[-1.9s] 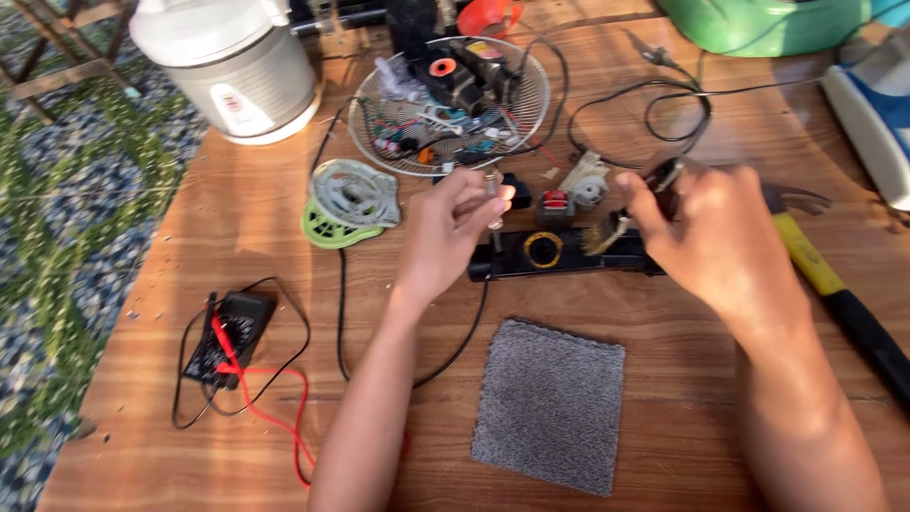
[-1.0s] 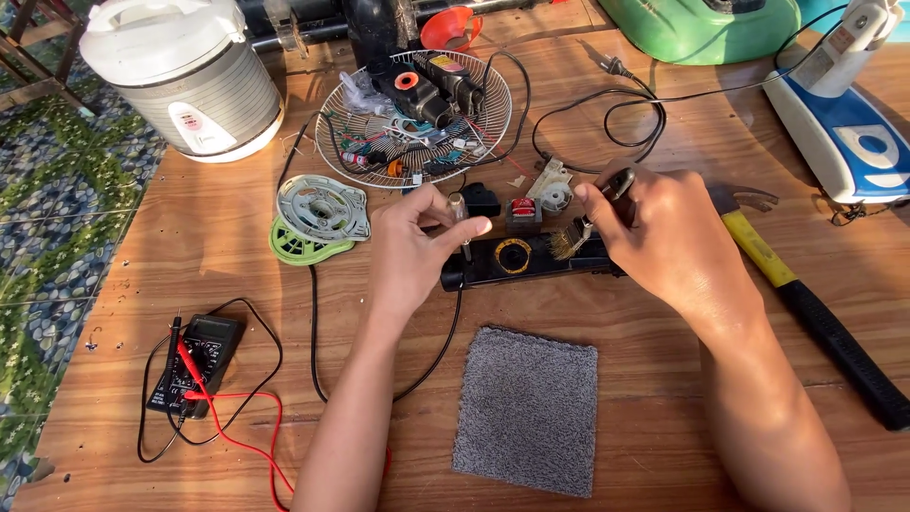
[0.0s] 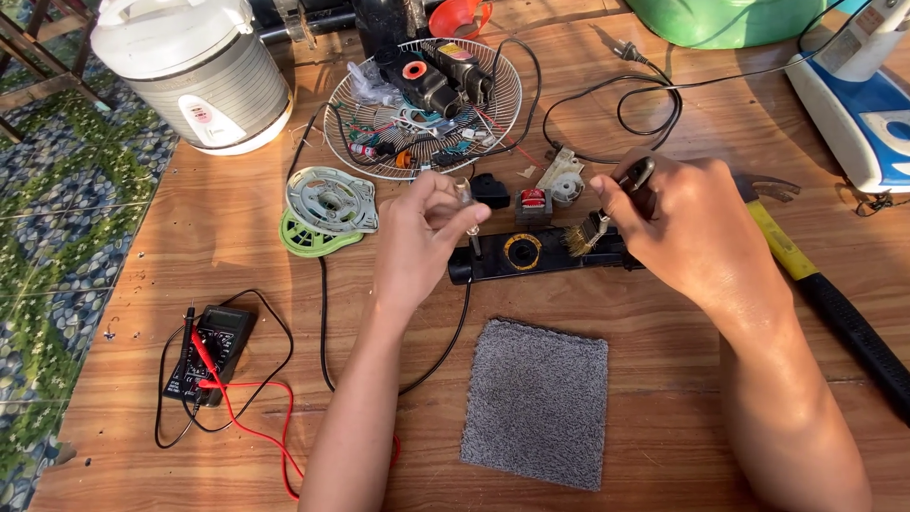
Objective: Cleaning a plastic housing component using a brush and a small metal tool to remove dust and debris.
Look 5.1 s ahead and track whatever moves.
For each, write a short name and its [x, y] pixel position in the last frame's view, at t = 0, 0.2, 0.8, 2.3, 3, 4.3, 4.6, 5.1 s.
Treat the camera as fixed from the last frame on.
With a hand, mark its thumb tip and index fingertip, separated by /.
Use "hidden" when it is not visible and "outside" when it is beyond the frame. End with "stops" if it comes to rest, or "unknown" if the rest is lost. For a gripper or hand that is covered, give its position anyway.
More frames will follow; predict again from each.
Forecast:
paintbrush with black handle: [613, 203] [612, 202] [613, 205] [616, 206] [594, 223] [568, 230] [605, 214] [589, 216]
small clear-handled screwdriver: [469, 216] [466, 215] [471, 217] [468, 222] [481, 237] [485, 204] [475, 208] [480, 228]
left hand: [487, 210]/[463, 197] [477, 211]/[478, 178] [485, 211]/[474, 194] [481, 213]/[452, 211] [495, 218]/[474, 217] [497, 208]/[501, 188] [487, 218]/[485, 193] [495, 234]/[481, 216]
right hand: [600, 186]/[679, 224] [601, 184]/[684, 224] [603, 184]/[669, 223] [598, 184]/[619, 222] [593, 228]/[611, 249] [551, 236]/[587, 255] [584, 220]/[600, 223] [586, 225]/[600, 219]

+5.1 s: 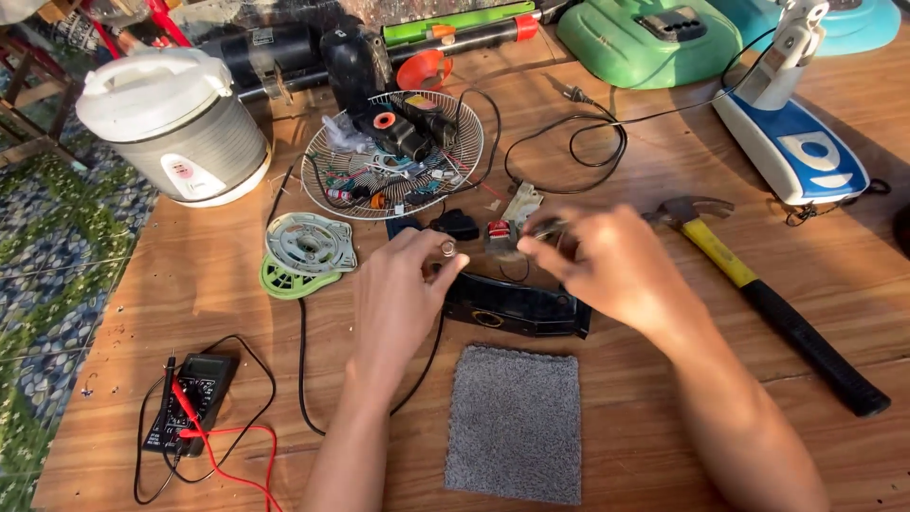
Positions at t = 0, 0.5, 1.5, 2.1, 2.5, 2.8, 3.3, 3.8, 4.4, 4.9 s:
paintbrush with black handle: [540, 235] [565, 183] hidden hidden [576, 116] [531, 168] [547, 172] [508, 220] [549, 227] [636, 225]
small clear-handled screwdriver: [446, 253] [426, 228] [160, 253] [78, 249] [358, 165] [349, 201] [445, 199] [460, 230] [434, 248] [432, 253]
left hand: [460, 257]/[447, 242] [429, 245]/[416, 242] [174, 242]/[180, 238] [108, 281]/[148, 275] [335, 221]/[376, 209] [370, 228]/[409, 245] [458, 239]/[480, 243] [484, 256]/[487, 257] [456, 222]/[465, 283] [463, 234]/[463, 293]
right hand: [537, 243]/[551, 237] [577, 196]/[565, 183] [737, 165]/[732, 114] [852, 128]/[823, 136] [554, 187]/[547, 151] [511, 219]/[515, 223] [510, 223]/[499, 223] [495, 231]/[491, 241] [522, 211]/[538, 255] [580, 198]/[607, 245]

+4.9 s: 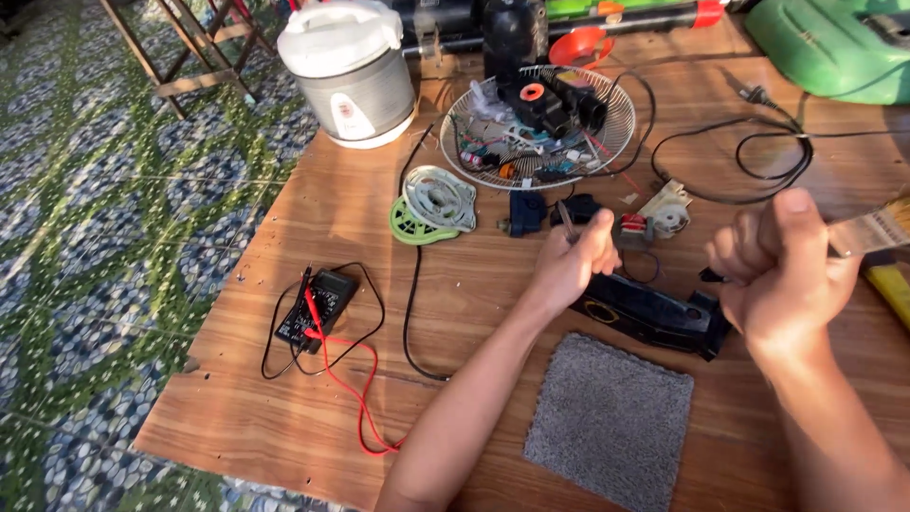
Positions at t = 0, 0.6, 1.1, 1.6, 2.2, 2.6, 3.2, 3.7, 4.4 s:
black plastic housing with yellow ring: [643, 313] [643, 313] [643, 313] [643, 313] [643, 313] [643, 313] [633, 305] [638, 286] [639, 279]
paintbrush with black handle: [839, 239] [831, 264] [785, 244] [693, 242] [643, 214] [638, 203] [711, 212] [730, 233] [759, 220]
small clear-handled screwdriver: [569, 225] [564, 229] [555, 235] [586, 230] [586, 226] [600, 212] [586, 263] [573, 249] [577, 246]
left hand: [608, 213]/[589, 273] [605, 209]/[582, 257] [577, 206]/[567, 262] [609, 215]/[595, 276] [610, 222]/[613, 268] [591, 213]/[609, 263] [595, 318]/[583, 259] [601, 280]/[580, 278] [600, 275]/[551, 280]
right hand: [771, 196]/[787, 255] [775, 219]/[781, 274] [720, 208]/[743, 254] [648, 232]/[654, 253] [622, 228]/[622, 274] [648, 234]/[645, 227] [720, 202]/[732, 196] [749, 189]/[740, 213] [770, 174]/[779, 209]

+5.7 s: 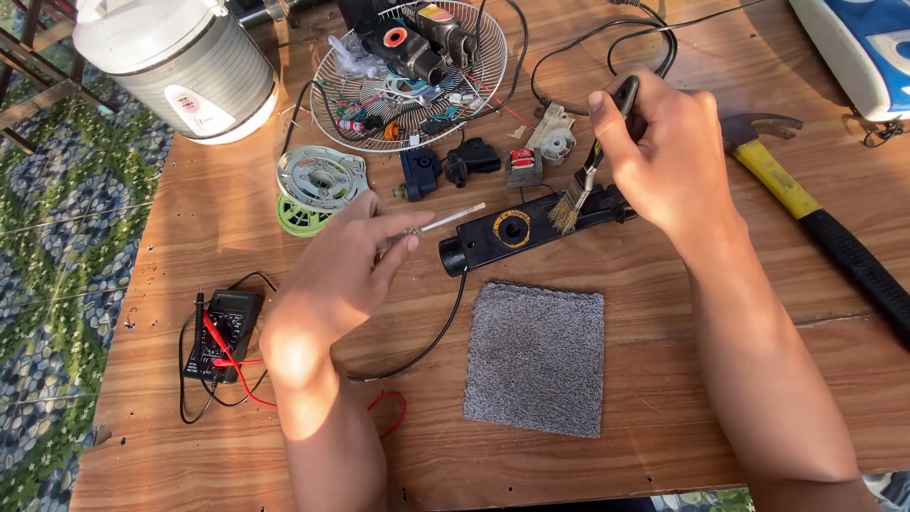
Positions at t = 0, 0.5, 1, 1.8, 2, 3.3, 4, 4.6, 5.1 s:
black plastic housing with yellow ring: [535, 226] [535, 226] [535, 226] [535, 226] [535, 226] [535, 226] [535, 226] [546, 268] [538, 270]
paintbrush with black handle: [594, 156] [605, 165] [609, 152] [628, 127] [622, 137] [608, 130] [591, 170] [593, 168] [607, 170]
small clear-handled screwdriver: [434, 225] [445, 238] [444, 214] [456, 196] [459, 203] [450, 213] [456, 218] [460, 235] [468, 239]
left hand: [417, 237]/[433, 213] [444, 247]/[451, 240] [462, 221]/[457, 187] [469, 194]/[450, 176] [465, 200]/[458, 179] [453, 199]/[459, 182] [462, 209]/[472, 191] [460, 201]/[469, 180] [468, 209]/[469, 189]
right hand: [599, 95]/[635, 139] [608, 96]/[649, 137] [602, 102]/[621, 135] [612, 94]/[617, 103] [610, 105]/[620, 123] [626, 79]/[627, 108] [616, 113]/[611, 129] [617, 114]/[614, 127] [616, 127]/[629, 163]

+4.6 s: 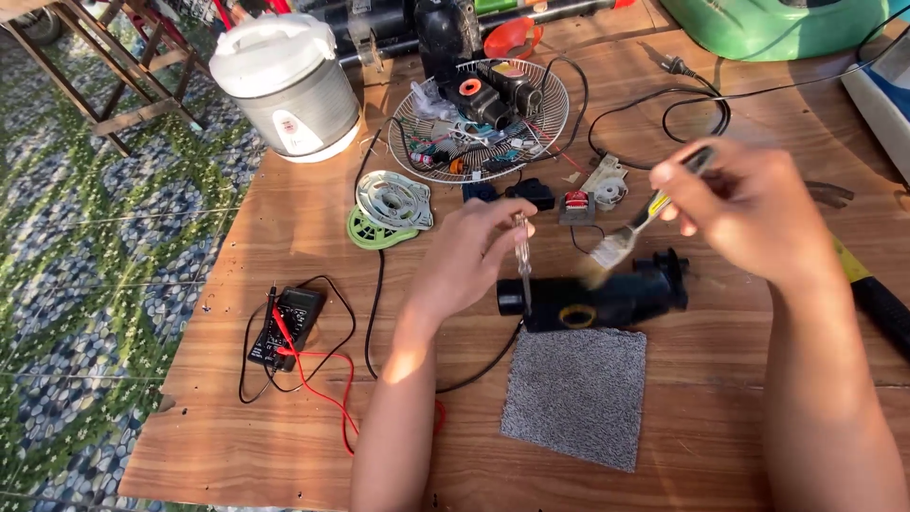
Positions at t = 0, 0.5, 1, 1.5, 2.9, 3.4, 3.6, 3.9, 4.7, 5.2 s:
paintbrush with black handle: [647, 213] [662, 215] [657, 245] [667, 223] [614, 247] [601, 257] stops
small clear-handled screwdriver: [523, 259] [533, 261] [540, 272] [496, 217] [520, 232] [512, 205] [524, 239] [523, 206] [519, 241] [515, 207]
left hand: [528, 229]/[536, 213] [537, 235]/[538, 219] [536, 244]/[533, 233] [499, 210]/[492, 199] [536, 230]/[522, 216] [521, 210]/[505, 194] [537, 246]/[521, 237] [529, 210]/[513, 193] [532, 228]/[513, 220] [521, 211]/[499, 198]
right hand: [673, 170]/[669, 181] [673, 180]/[682, 211] [674, 214]/[692, 244] [666, 192]/[679, 223] [610, 239]/[613, 237] [586, 262]/[596, 258] [605, 257]/[611, 259] [598, 263]/[615, 275] [599, 258]/[608, 261] [593, 256]/[624, 273]

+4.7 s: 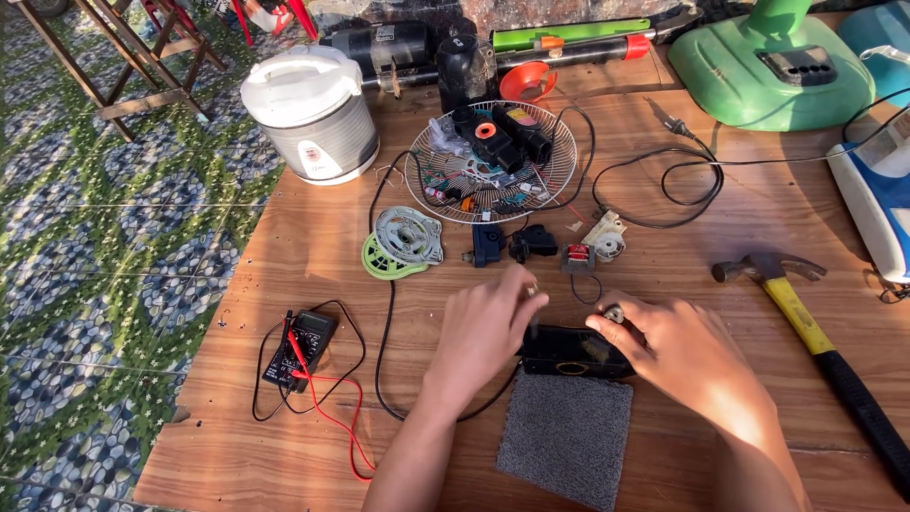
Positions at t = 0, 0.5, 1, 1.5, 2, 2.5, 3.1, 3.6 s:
paintbrush with black handle: [606, 324] [606, 319] [606, 317] [638, 301] [613, 327] [594, 334] [722, 345] [666, 364]
small clear-handled screwdriver: [532, 306] [532, 281] [533, 292] [534, 292] [521, 292] [514, 297] [529, 372] [511, 417]
left hand: [544, 296]/[527, 286] [537, 285]/[517, 270] [548, 296]/[528, 288] [545, 298]/[526, 291] [531, 293]/[513, 288] [529, 303]/[507, 297] [544, 381]/[528, 369] [516, 436]/[496, 436]
right hand: [600, 325]/[606, 323] [595, 322]/[620, 335] [593, 313]/[620, 331] [628, 297]/[672, 337] [603, 328]/[645, 356] [591, 336]/[645, 359] [763, 348]/[753, 358] [699, 376]/[691, 369]

